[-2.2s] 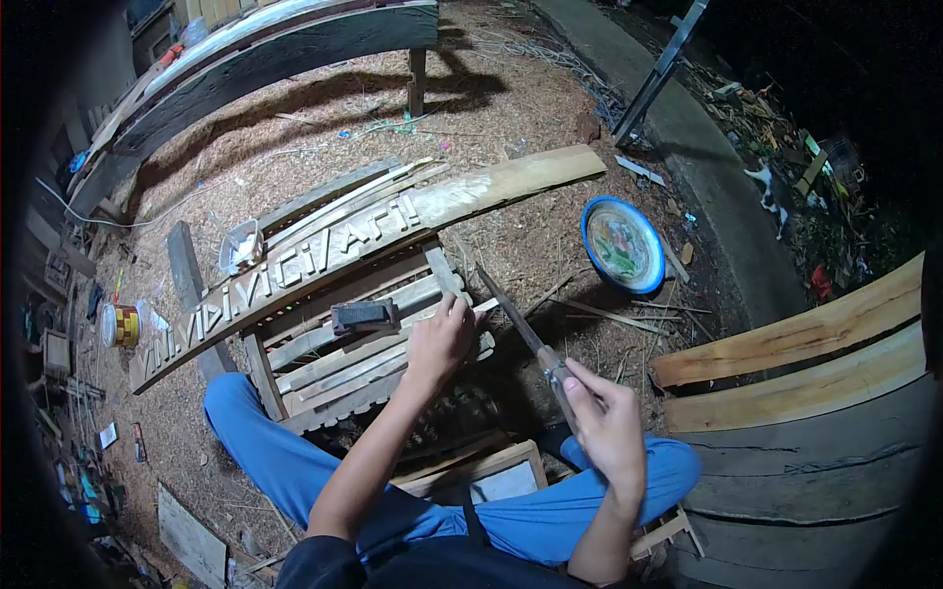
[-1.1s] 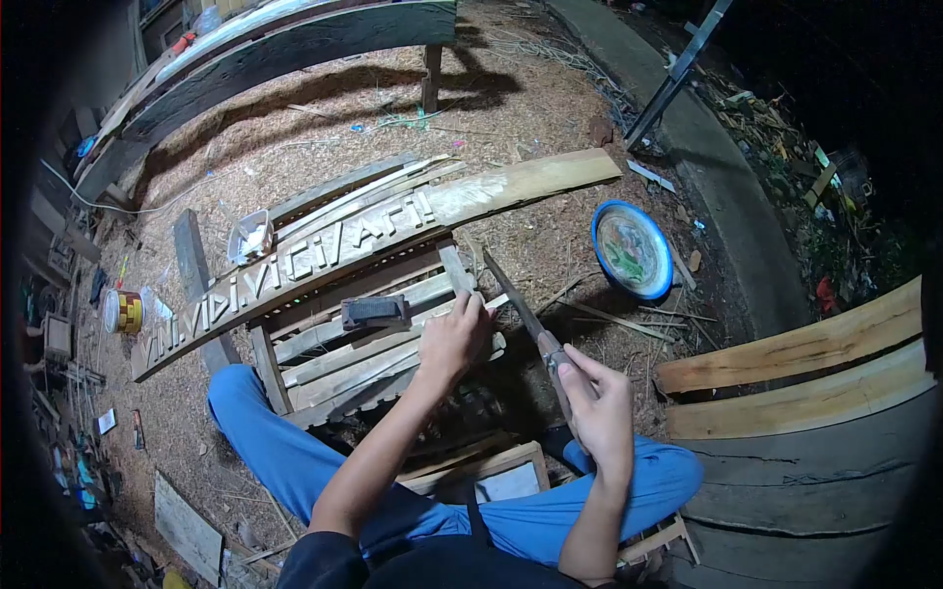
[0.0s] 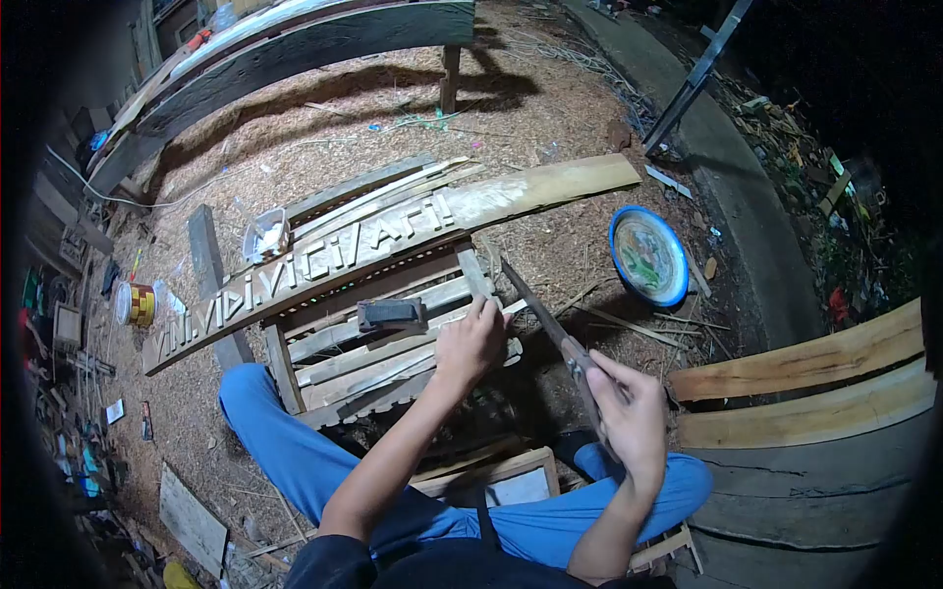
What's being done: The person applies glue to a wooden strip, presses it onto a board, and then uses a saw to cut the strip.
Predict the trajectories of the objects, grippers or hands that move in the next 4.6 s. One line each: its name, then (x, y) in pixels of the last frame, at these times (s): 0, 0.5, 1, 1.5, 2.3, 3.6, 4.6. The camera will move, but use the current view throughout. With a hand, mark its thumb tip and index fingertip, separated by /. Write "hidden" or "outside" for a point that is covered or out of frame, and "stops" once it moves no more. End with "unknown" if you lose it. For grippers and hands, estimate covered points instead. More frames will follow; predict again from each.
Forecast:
hand saw: (567, 343) (555, 329) (555, 329) (556, 330) (543, 310) (566, 339) (550, 319)
right hand: (589, 369)/(593, 351) (577, 350)/(580, 335) (580, 353)/(579, 341) (578, 349)/(580, 340) (565, 324)/(563, 315) (594, 362)/(591, 344) (573, 358)/(576, 327)

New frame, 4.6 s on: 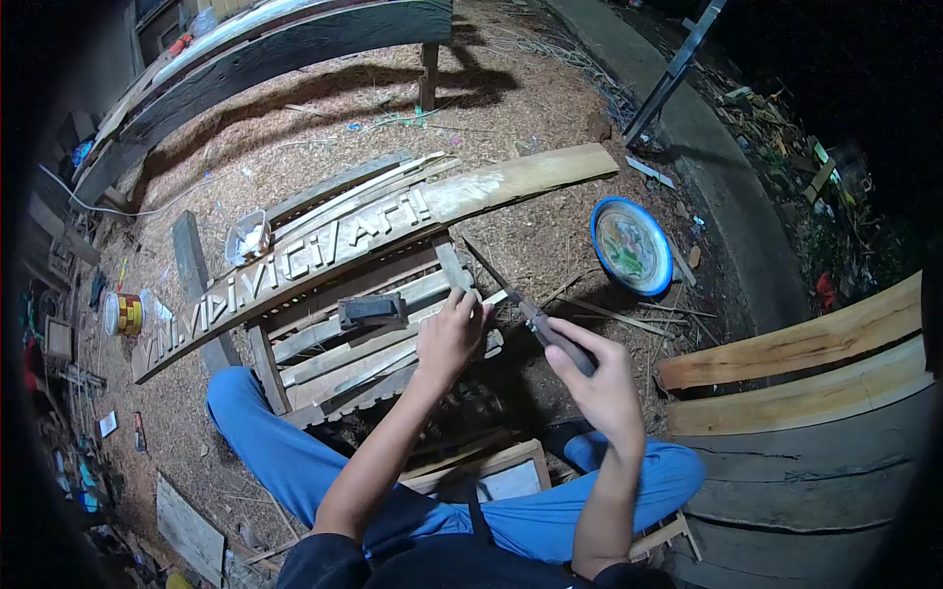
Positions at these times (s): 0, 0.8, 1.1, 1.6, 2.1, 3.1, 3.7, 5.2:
right hand: (552, 346)/(554, 316) (558, 331)/(557, 309) (553, 332)/(552, 306) (550, 337)/(548, 308) (546, 328)/(547, 302) (535, 333)/(536, 305) (551, 332)/(551, 306) (549, 337)/(545, 314)

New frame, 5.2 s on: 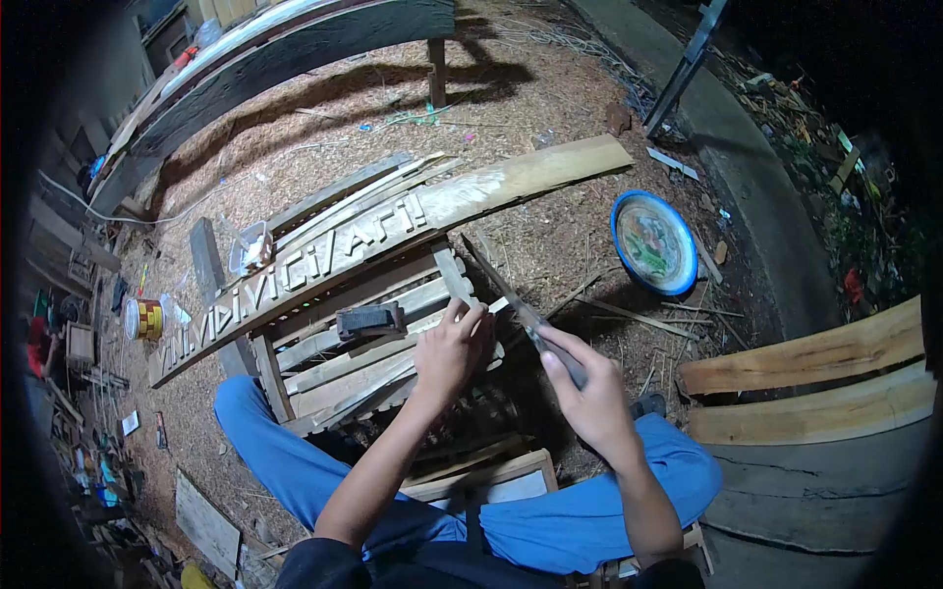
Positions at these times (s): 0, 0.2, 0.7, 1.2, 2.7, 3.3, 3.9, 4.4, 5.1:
right hand: (545, 355)/(543, 328) (556, 365)/(554, 336) (539, 351)/(540, 322) (550, 359)/(549, 328) (560, 370)/(561, 333) (553, 364)/(553, 324) (558, 354)/(555, 324) (548, 344)/(541, 324) (549, 344)/(540, 331)

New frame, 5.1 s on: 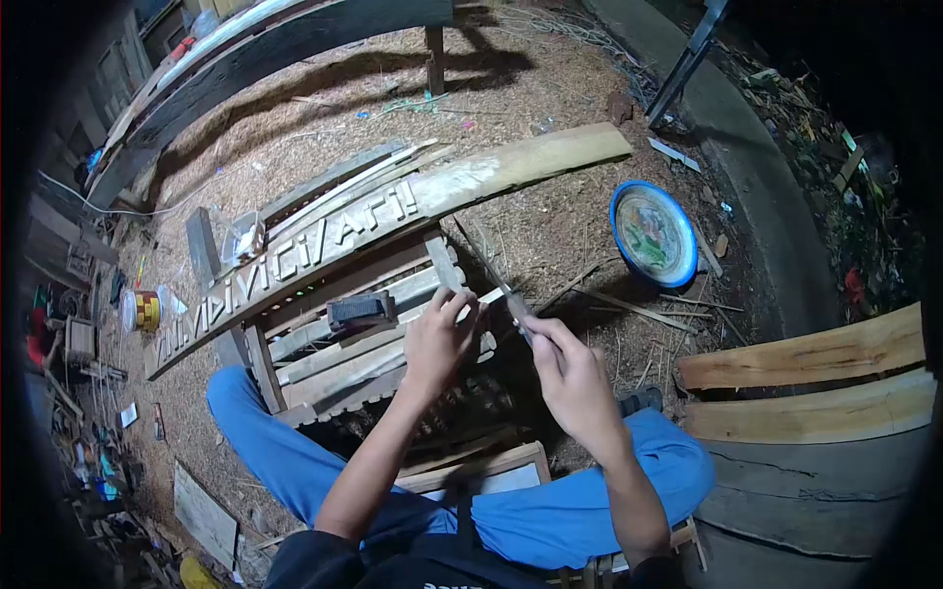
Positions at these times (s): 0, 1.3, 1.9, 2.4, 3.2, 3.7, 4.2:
hand saw: (514, 302) (531, 321) (521, 314) (530, 318) (520, 313) (523, 311) (528, 318)
right hand: (540, 337)/(532, 324) (556, 346)/(546, 329) (544, 346)/(534, 322) (557, 338)/(553, 309) (548, 334)/(543, 298) (545, 344)/(538, 311) (551, 349)/(543, 325)

